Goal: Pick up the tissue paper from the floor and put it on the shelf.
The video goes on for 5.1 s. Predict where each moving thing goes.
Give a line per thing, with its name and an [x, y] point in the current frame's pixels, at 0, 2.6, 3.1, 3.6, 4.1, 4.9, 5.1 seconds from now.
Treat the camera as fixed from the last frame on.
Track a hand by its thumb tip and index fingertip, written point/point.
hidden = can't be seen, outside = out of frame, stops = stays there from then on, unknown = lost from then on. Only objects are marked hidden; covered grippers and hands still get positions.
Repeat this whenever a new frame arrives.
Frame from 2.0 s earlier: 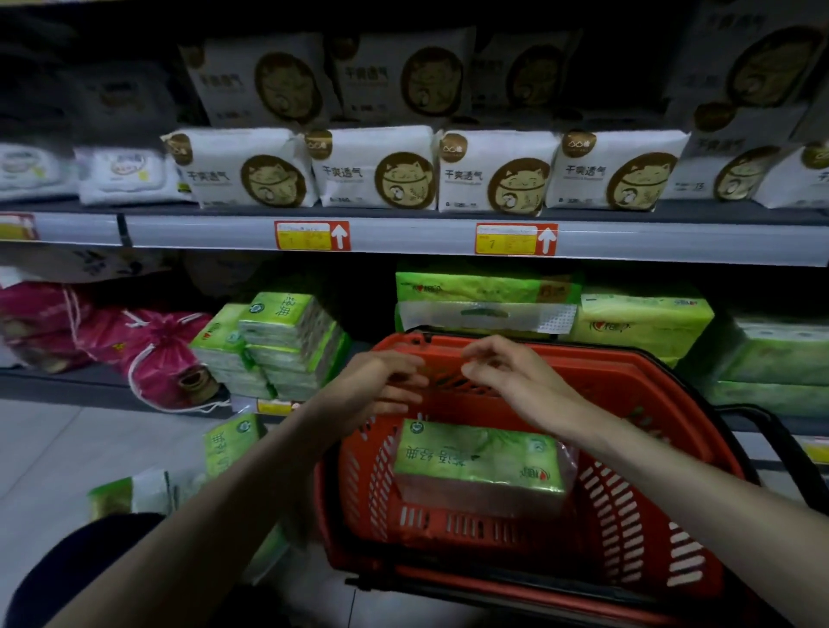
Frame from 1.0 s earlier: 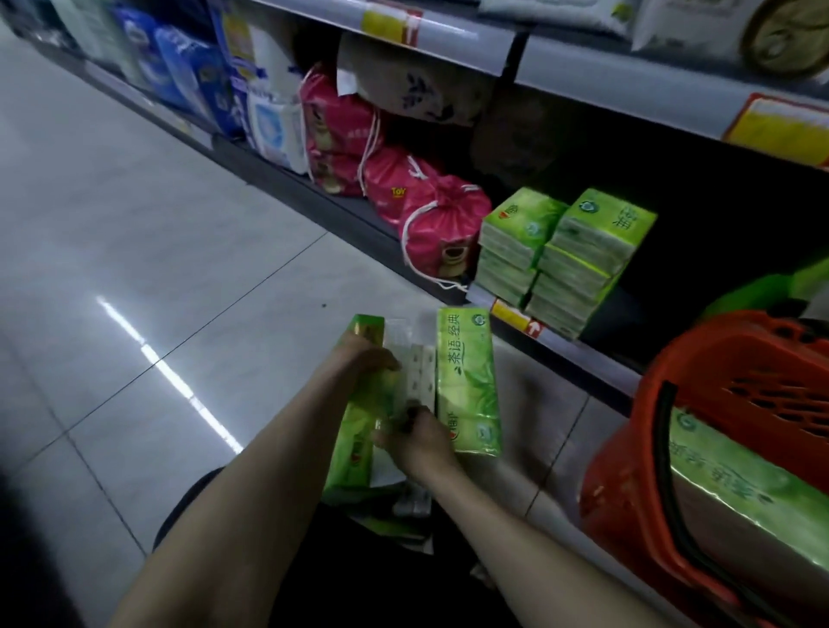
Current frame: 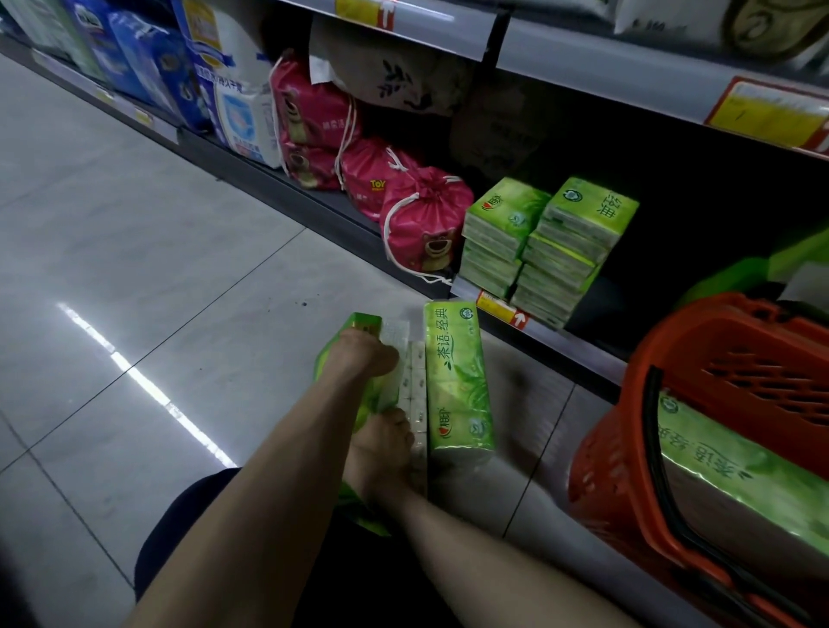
green tissue pack with white carry handle: [367, 408] [686, 309] [686, 299] [701, 293] [697, 264] [735, 281] [735, 281]
left hand: [384, 355]/[364, 348] [637, 290]/[639, 308] [587, 329]/[592, 341] [628, 379]/[620, 382] [634, 340]/[653, 343] [824, 308]/outside outside
right hand: [360, 403]/[395, 415] [636, 350]/[734, 286] [629, 349]/[640, 356] [635, 350]/[636, 341] [658, 306]/[666, 292] outside outside

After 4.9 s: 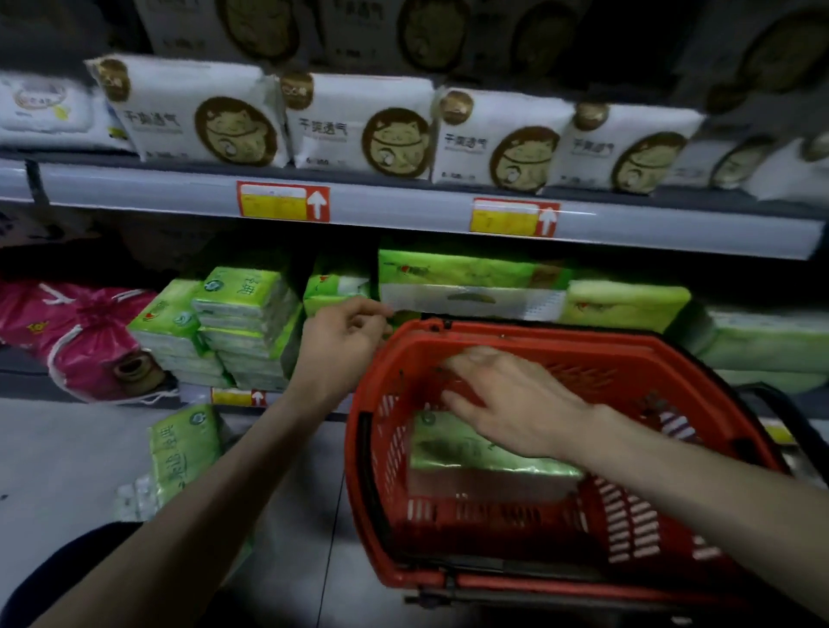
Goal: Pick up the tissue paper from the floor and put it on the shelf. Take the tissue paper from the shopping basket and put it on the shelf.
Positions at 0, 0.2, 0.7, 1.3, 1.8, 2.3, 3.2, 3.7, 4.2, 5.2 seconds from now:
large green and white tissue multipack: [490, 456] [490, 456] [483, 455] [482, 462] [493, 439] [499, 419] [503, 349] [498, 348] [627, 315] outside
left hand: [376, 320]/[393, 319] [459, 363]/[468, 362] [473, 472]/[481, 405] [464, 488]/[477, 418] [497, 471]/[507, 390] [528, 473]/[568, 340] [526, 358]/[514, 349] [539, 314]/[520, 331] [537, 244]/[551, 290] outside
right hand: [446, 392]/[445, 372] [530, 434]/[532, 416] [559, 469]/[547, 418] [544, 482]/[525, 414] [547, 494]/[544, 399] [512, 482]/[543, 370] [589, 350]/[578, 319] [658, 300]/[619, 292] outside outside

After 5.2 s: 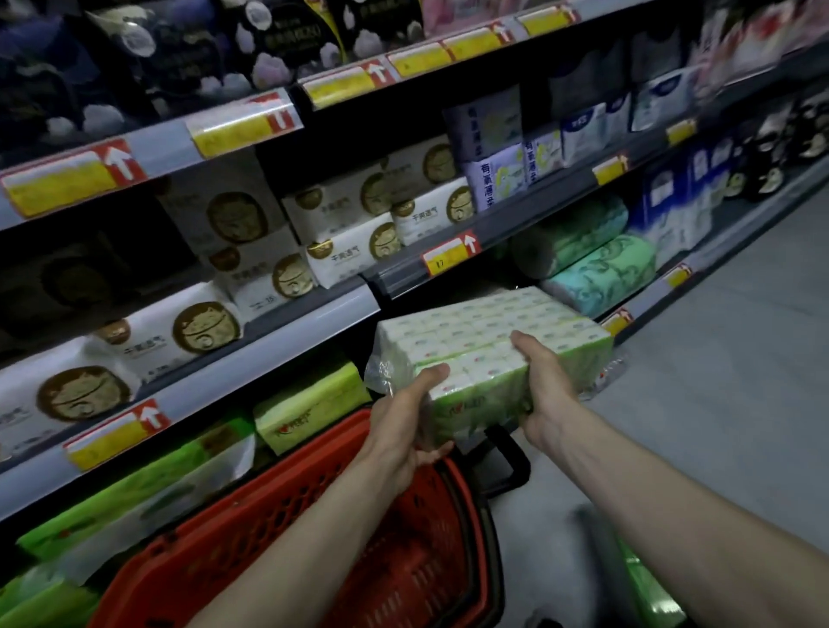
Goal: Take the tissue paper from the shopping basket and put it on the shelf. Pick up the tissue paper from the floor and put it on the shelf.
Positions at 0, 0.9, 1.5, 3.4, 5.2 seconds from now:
large green and white tissue multipack: [490, 359] [484, 309] [456, 311] [541, 412] [541, 412]
large green and white tissue multipack: [644, 583] [644, 583] [644, 583] [644, 583] [620, 387]
left hand: [455, 370]/[444, 378] [467, 330]/[461, 346] [424, 341]/[420, 359] [594, 339]/[606, 339] [641, 292]/[453, 318]
right hand: [501, 333]/[503, 349] [497, 312]/[525, 328] [473, 309]/[484, 329] [611, 330]/[598, 342] [631, 476]/[649, 331]

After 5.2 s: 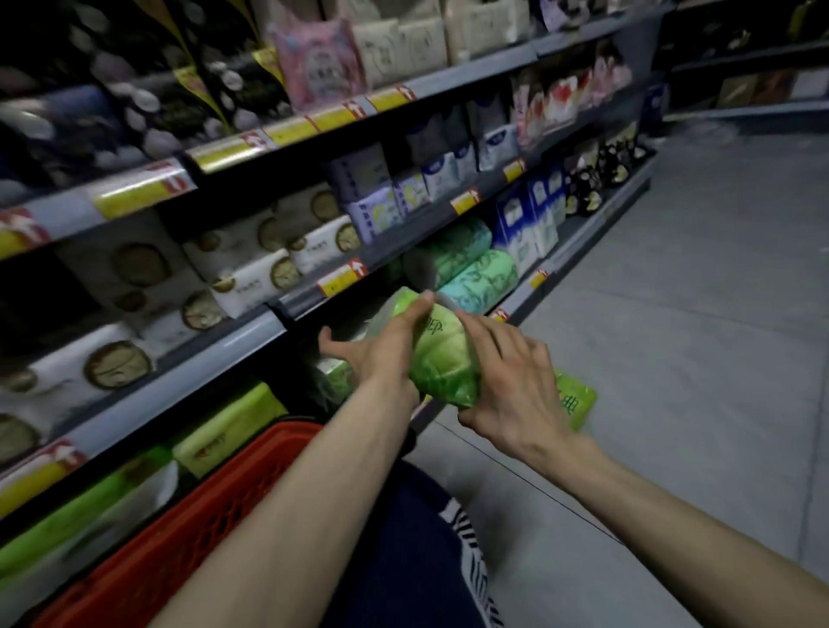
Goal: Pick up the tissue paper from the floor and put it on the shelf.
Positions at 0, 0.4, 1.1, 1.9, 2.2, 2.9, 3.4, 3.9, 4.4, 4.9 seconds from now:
large green and white tissue multipack: [473, 363] [387, 390] [360, 380] [352, 325] [351, 323] [352, 315] [351, 320] [351, 320] hidden hidden
left hand: [436, 290]/[332, 324] [296, 352]/[323, 380] [308, 373]/[322, 386] [310, 351]/[321, 353] [308, 345]/[317, 347] [302, 330]/[323, 340] [290, 369]/[306, 369] [7, 550]/[63, 545] outside outside
right hand: [461, 413]/[461, 316] [395, 430]/[343, 343] [405, 324]/[407, 354] [366, 302]/[376, 316] [360, 297]/[375, 315] [361, 337]/[371, 316] [297, 373]/[294, 379] [71, 522]/[62, 538] outside outside

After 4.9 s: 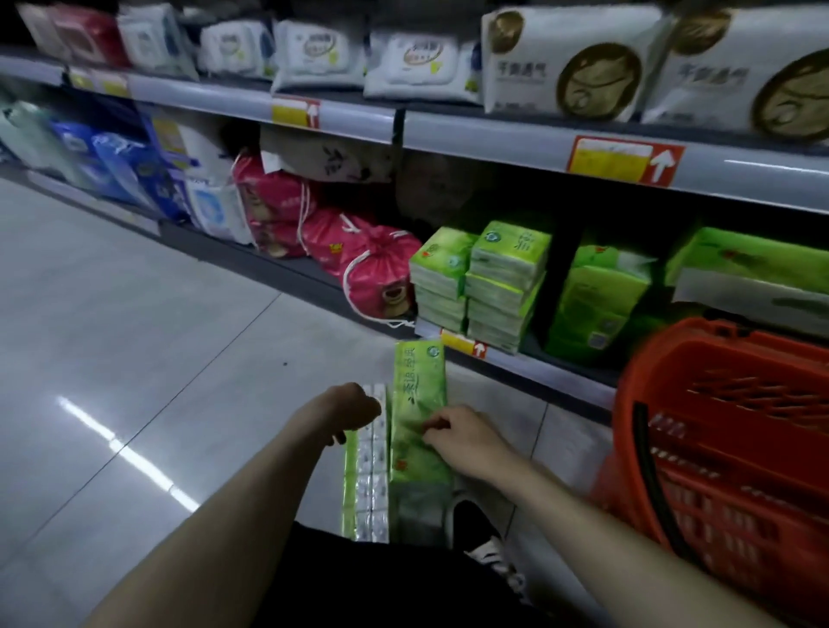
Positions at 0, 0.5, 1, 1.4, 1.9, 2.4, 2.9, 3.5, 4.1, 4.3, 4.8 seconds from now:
slim green pocket tissue multipack: [370, 466] [370, 455] [398, 350] [464, 303] [425, 271] [429, 253] [445, 230] stops
slim green pocket tissue multipack: [348, 486] [348, 486] [348, 486] [348, 486] [348, 486] [348, 486] [348, 486] [348, 486] [348, 486] [348, 486] [353, 467]
left hand: [375, 408]/[361, 418] [388, 473]/[373, 465] [388, 350]/[385, 358] [451, 327]/[457, 327] [402, 272]/[407, 275] [403, 278]/[399, 277] [431, 251]/[415, 250] [421, 265]/[413, 258] [354, 422]/[355, 436] [352, 467]/[357, 485] [341, 470]/[351, 482]
right hand: [427, 436]/[424, 440] [389, 498]/[389, 501] [411, 385]/[394, 404] [481, 346]/[478, 351] [431, 294]/[431, 307] [434, 271]/[420, 289] [457, 260]/[444, 265] [455, 264]/[445, 266] [365, 454]/[358, 472] [380, 515]/[380, 525] [355, 501]/[349, 507]

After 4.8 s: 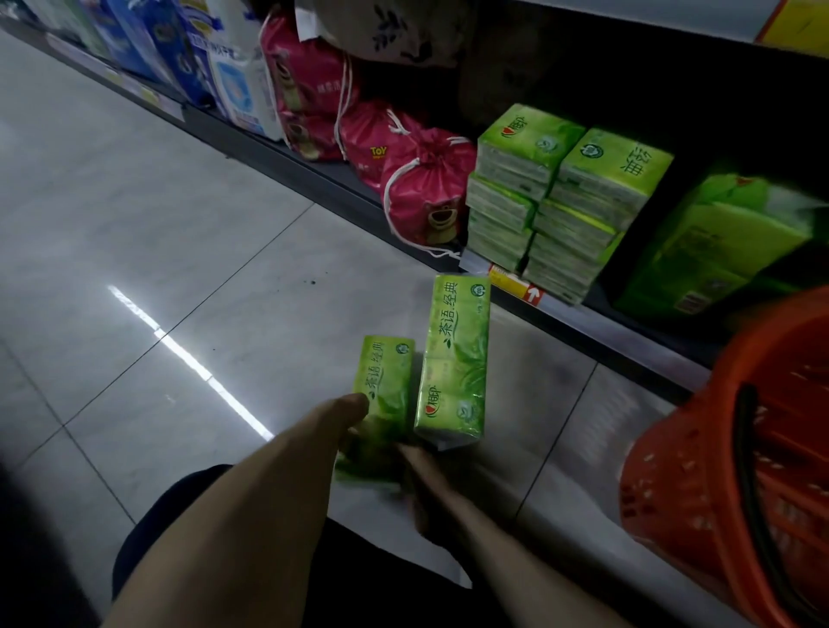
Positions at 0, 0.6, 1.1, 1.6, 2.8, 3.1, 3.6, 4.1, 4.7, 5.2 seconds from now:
slim green pocket tissue multipack: [378, 408] [384, 329] [427, 190] [601, 199] [621, 157] [620, 144] [624, 142] [626, 135] stops
left hand: [364, 406]/[374, 420] [368, 328]/[364, 337] [412, 221]/[400, 239] [582, 189]/[564, 197] [594, 183]/[563, 161] [597, 156]/[563, 137] [585, 172]/[567, 127] [481, 223]/[471, 213] [495, 364]/[422, 334] [468, 399]/[444, 324]
right hand: [377, 441]/[370, 443] [404, 338]/[397, 337] [471, 251]/[496, 218] [618, 265]/[642, 244] [644, 200]/[678, 189] [652, 178]/[677, 160] [599, 206]/[666, 160] [556, 291]/[555, 285] [450, 414]/[453, 388] [482, 363]/[476, 379]

